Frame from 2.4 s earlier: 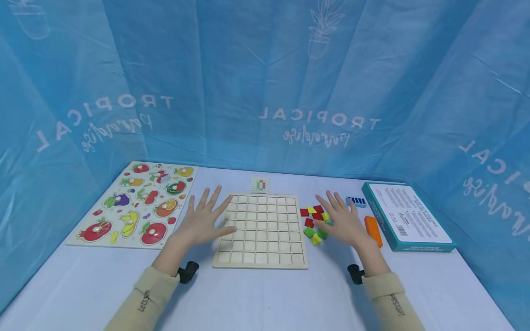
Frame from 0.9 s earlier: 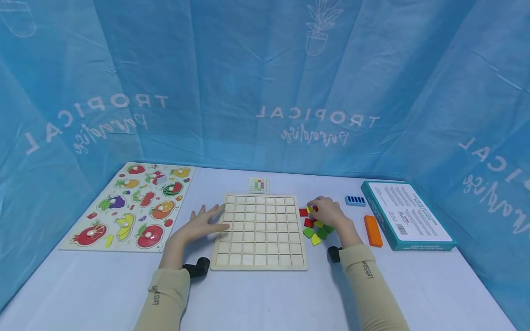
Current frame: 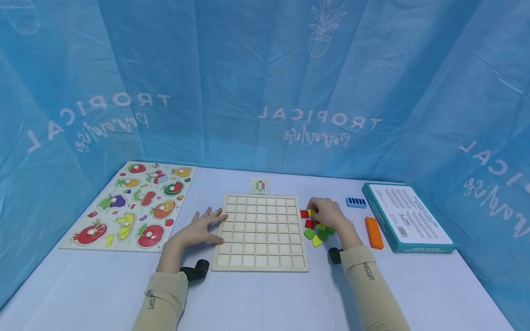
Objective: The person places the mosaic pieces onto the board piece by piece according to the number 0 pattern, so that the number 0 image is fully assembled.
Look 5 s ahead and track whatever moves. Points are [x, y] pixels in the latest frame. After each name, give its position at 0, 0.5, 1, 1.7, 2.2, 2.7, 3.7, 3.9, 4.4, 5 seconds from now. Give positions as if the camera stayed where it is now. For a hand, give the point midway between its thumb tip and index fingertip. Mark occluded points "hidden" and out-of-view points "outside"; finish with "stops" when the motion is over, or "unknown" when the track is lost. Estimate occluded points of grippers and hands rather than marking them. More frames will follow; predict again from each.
yellow mosaic piece: [311, 212] [310, 211] [304, 206] [286, 203] [277, 202] [267, 203] [253, 206] stops
right hand: [302, 213] [301, 209] [296, 202] [279, 201] [271, 201] [261, 200] [248, 203] [248, 204] stops

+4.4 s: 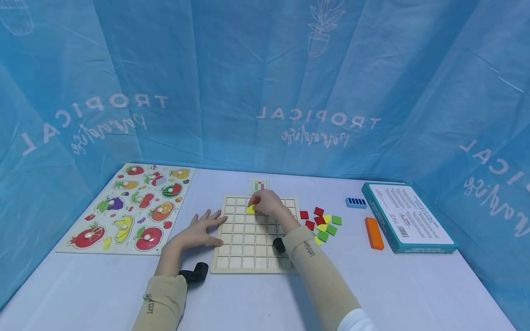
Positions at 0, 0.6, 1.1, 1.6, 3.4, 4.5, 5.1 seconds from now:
yellow mosaic piece: [327, 219] [327, 219] [327, 219] [327, 219] [327, 219] [327, 216] [322, 207]
right hand: [247, 207] [247, 208] [248, 206] [258, 201] [317, 206] [320, 216] [315, 206]

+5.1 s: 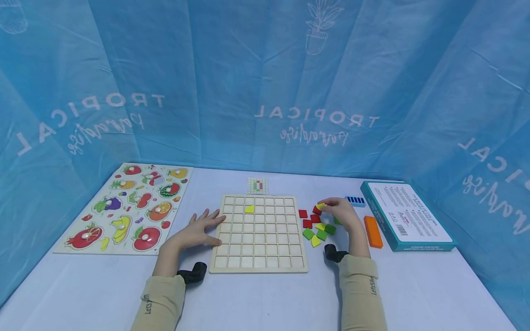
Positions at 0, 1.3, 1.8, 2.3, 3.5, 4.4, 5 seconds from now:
yellow mosaic piece: [320, 206] [309, 203] [297, 200] [286, 201] [271, 206] stops
right hand: [314, 205] [300, 201] [289, 199] [278, 198] [265, 204] stops

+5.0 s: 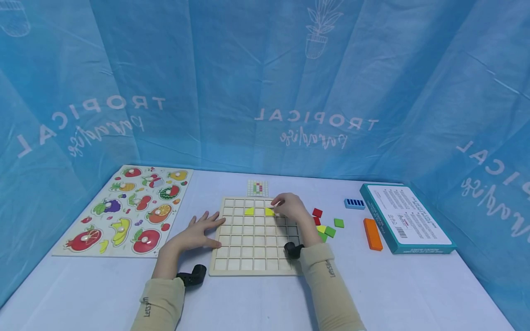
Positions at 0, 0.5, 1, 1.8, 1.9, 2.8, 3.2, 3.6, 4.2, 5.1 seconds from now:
red square mosaic piece: [316, 221] [316, 221] [316, 221] [315, 220] [315, 220] [314, 213] [311, 205] [306, 199] [297, 200] [284, 204]
right hand: [267, 208] [278, 203] [291, 204] [306, 215] [306, 218] [305, 212] [307, 203] [301, 198] [291, 196] [279, 200]

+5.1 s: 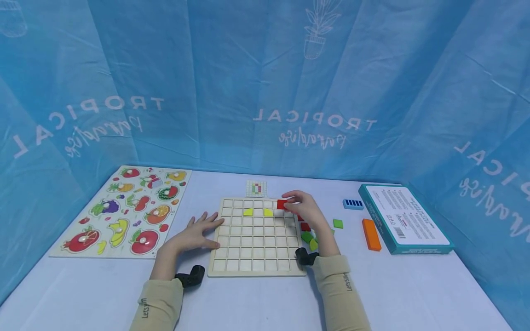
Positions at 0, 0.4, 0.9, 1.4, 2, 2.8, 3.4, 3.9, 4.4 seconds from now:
red square mosaic piece: [282, 204] [273, 206] [261, 208] [258, 211] stops
right hand: [277, 200] [268, 204] [259, 206] [255, 209] [258, 206] [263, 205] [280, 205] [291, 207] [294, 215]

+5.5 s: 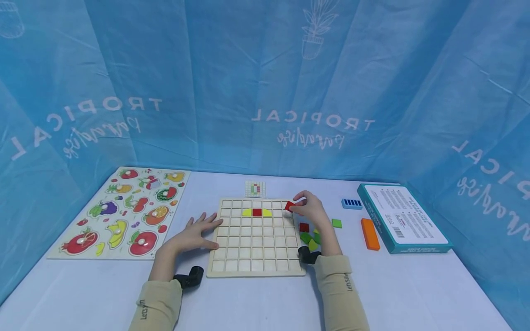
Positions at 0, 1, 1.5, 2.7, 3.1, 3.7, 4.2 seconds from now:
red square mosaic piece: [289, 207] [270, 214] [268, 220] stops
right hand: [286, 203] [267, 211] [265, 217] [267, 216] [273, 213] [291, 206] [303, 207]

